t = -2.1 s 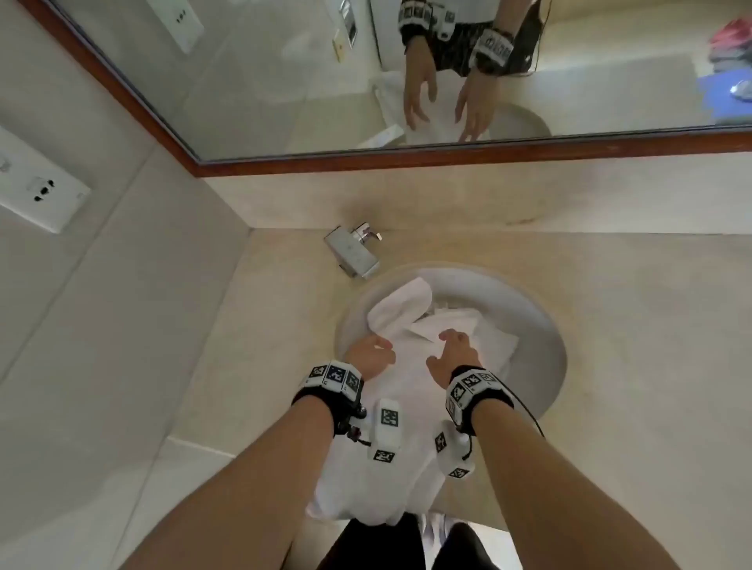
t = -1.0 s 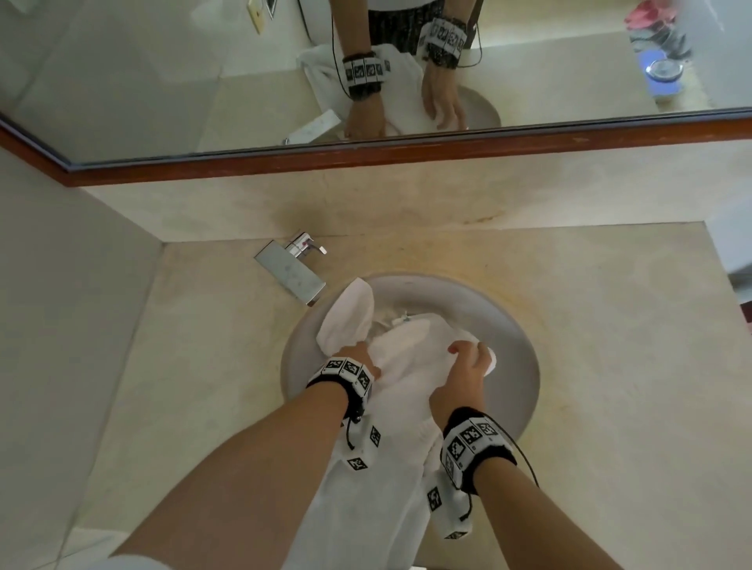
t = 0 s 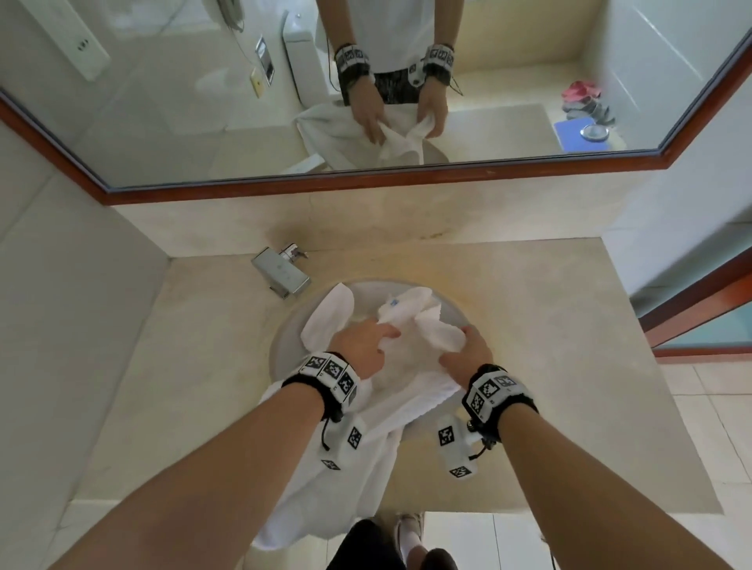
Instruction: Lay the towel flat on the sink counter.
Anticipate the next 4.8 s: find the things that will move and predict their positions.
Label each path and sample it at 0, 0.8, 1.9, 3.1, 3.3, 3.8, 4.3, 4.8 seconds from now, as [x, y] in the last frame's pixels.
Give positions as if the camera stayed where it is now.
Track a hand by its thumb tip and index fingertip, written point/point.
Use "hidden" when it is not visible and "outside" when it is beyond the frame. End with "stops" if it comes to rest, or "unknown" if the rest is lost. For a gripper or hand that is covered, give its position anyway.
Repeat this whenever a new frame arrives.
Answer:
white towel: [409, 358] [522, 398] [531, 348] [535, 383] [539, 391] [545, 396] [548, 401] [552, 402]
left hand: [375, 348]/[399, 330] [398, 310]/[419, 267] [509, 296]/[495, 263] [503, 438]/[506, 390] [509, 478]/[498, 405] [511, 507]/[496, 413] [513, 506]/[492, 415] [544, 530]/[528, 439]
right hand: [445, 356]/[454, 336] [712, 213]/[691, 183] [549, 296]/[562, 267] [619, 451]/[607, 416] [648, 488]/[647, 443] [675, 505]/[689, 469] [702, 541]/[699, 500] [658, 517]/[652, 470]

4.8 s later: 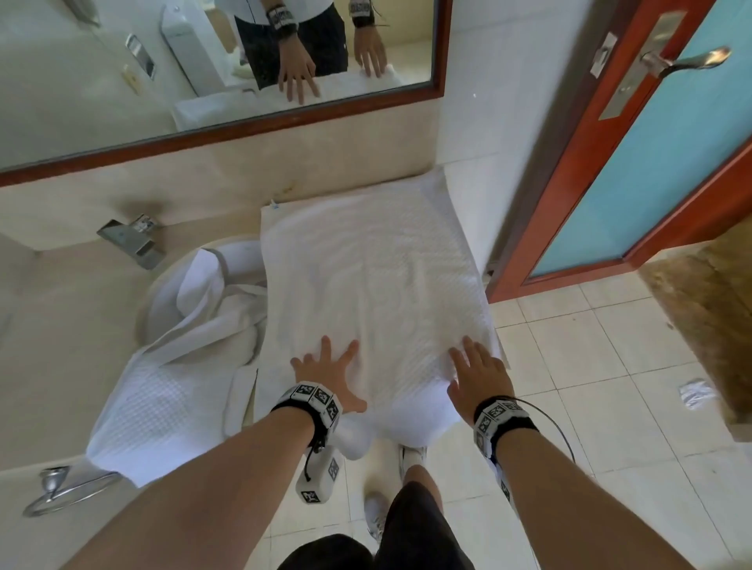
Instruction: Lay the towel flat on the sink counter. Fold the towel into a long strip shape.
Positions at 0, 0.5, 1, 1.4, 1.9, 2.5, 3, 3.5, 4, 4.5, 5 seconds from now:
white towel: [374, 308] [374, 308] [375, 290] [376, 287] [351, 275] [393, 259] [387, 270] [380, 280] [381, 284] [389, 299] [397, 299]
left hand: [364, 408]/[355, 342] [327, 344]/[322, 323] [290, 274]/[269, 254] [290, 275]/[274, 251] [243, 244]/[243, 223] [391, 201]/[406, 173] [363, 215]/[353, 198] [341, 225]/[329, 202] [361, 292]/[340, 293] [342, 351]/[331, 337] [454, 373]/[451, 378]
right hand: [453, 378]/[452, 344] [431, 338]/[437, 301] [414, 258]/[424, 225] [406, 245]/[418, 212] [372, 246]/[391, 209] [415, 218]/[412, 205] [394, 210]/[413, 202] [416, 217]/[421, 212] [396, 257]/[410, 272] [422, 334]/[426, 324] [436, 345]/[448, 347]

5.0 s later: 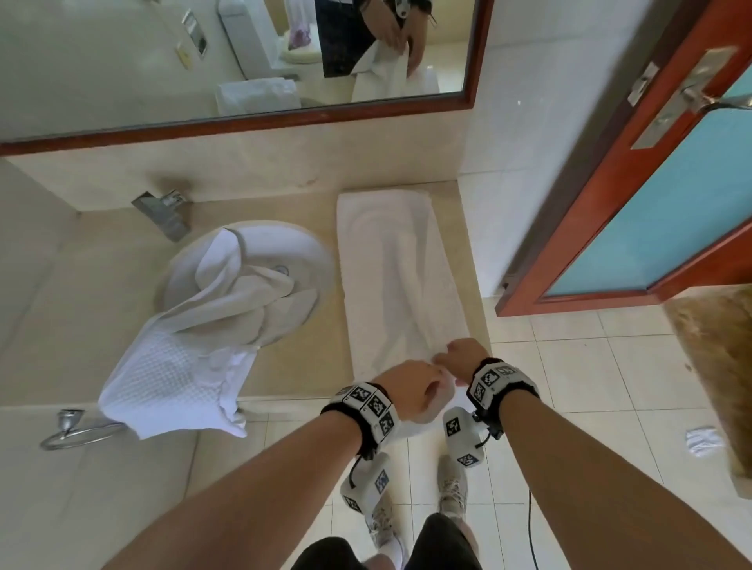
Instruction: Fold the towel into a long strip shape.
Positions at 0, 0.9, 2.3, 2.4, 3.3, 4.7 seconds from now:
white towel: [397, 303] [405, 317] [402, 300] [398, 295] [389, 287] [392, 308]
left hand: [440, 384]/[436, 387] [379, 374]/[377, 356] [399, 342]/[391, 303] [400, 331]/[389, 292] [394, 262]/[385, 223] [354, 433]/[355, 413]
right hand: [428, 354]/[441, 356] [460, 344]/[468, 337] [421, 336]/[421, 303] [421, 328]/[418, 295] [416, 322]/[420, 301] [445, 392]/[463, 385]

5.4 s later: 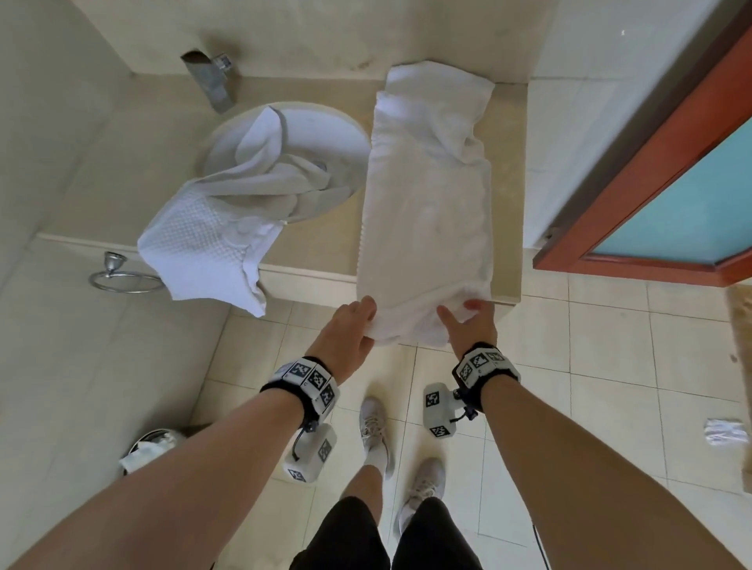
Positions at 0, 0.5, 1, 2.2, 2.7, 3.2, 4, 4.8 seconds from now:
white towel: [428, 209] [425, 213] [426, 224] [419, 241] [420, 243] [424, 237] [418, 237] [413, 228]
left hand: [368, 337]/[372, 322] [356, 343]/[372, 326] [356, 333]/[362, 324] [334, 364]/[361, 346] [350, 357]/[371, 358] [352, 359]/[367, 367] [350, 338]/[363, 335] [378, 355]/[366, 331]
right hand: [438, 308]/[464, 307] [453, 305]/[463, 319] [477, 314]/[480, 320] [464, 369]/[470, 351] [452, 374]/[460, 379] [501, 372]/[489, 355] [480, 371]/[452, 348] [449, 363]/[421, 329]

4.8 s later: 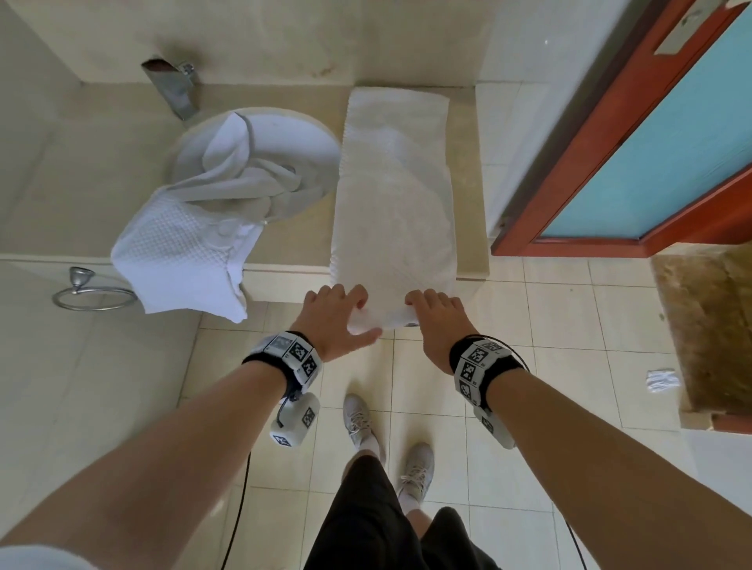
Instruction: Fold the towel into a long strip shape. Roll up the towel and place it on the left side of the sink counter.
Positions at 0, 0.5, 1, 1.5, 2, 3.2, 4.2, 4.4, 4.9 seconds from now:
white towel: [395, 214] [395, 213] [396, 209] [396, 203] [393, 197] [383, 193] [387, 188] stops
left hand: [373, 330]/[359, 311] [359, 321]/[372, 304] [383, 322]/[381, 302] [376, 323]/[386, 288] [373, 305]/[381, 287] [338, 301]/[357, 275] [352, 285]/[366, 260] [348, 283]/[368, 253] [353, 279]/[368, 248]
right hand: [437, 331]/[408, 304] [403, 347]/[412, 315] [406, 349]/[410, 297] [417, 313]/[410, 297] [398, 323]/[413, 292] [400, 297]/[400, 275] [402, 287]/[399, 269] [393, 277]/[398, 262] [399, 279]/[400, 250]

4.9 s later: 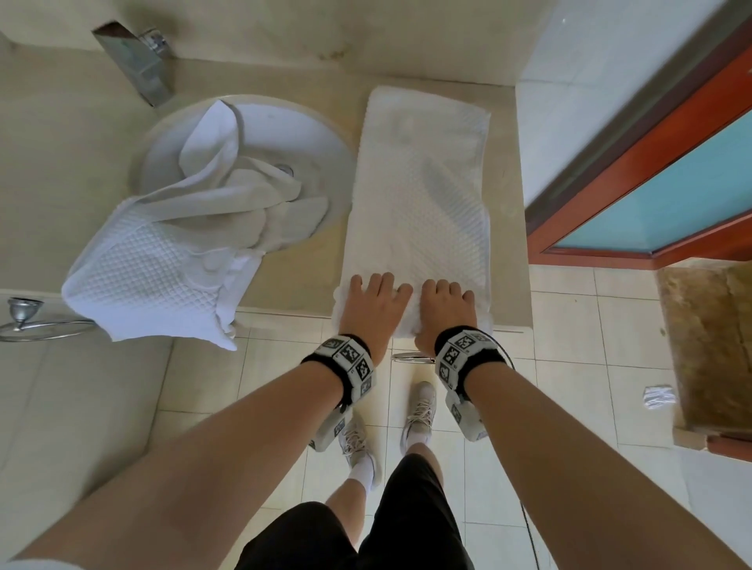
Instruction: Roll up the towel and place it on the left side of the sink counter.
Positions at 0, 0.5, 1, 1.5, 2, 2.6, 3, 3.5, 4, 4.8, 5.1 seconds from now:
white towel: [418, 214] [419, 213] [422, 215] [421, 210] [417, 216] [416, 217] [415, 207] [415, 204] [409, 192] [418, 202] [413, 226]
left hand: [373, 333]/[393, 294] [371, 318]/[392, 283] [368, 312]/[385, 282] [373, 302]/[382, 276] [379, 304]/[380, 279] [375, 308]/[383, 275] [381, 287]/[385, 263] [379, 279]/[389, 251] [380, 275]/[391, 238] [381, 282]/[394, 236] [382, 302]/[397, 263]
right hand: [428, 332]/[430, 296] [431, 332]/[435, 294] [444, 329]/[435, 296] [435, 326]/[432, 287] [446, 324]/[436, 290] [434, 310]/[435, 279] [448, 301]/[439, 269] [440, 291]/[434, 262] [443, 278]/[438, 248] [430, 280]/[425, 253] [441, 310]/[436, 275]

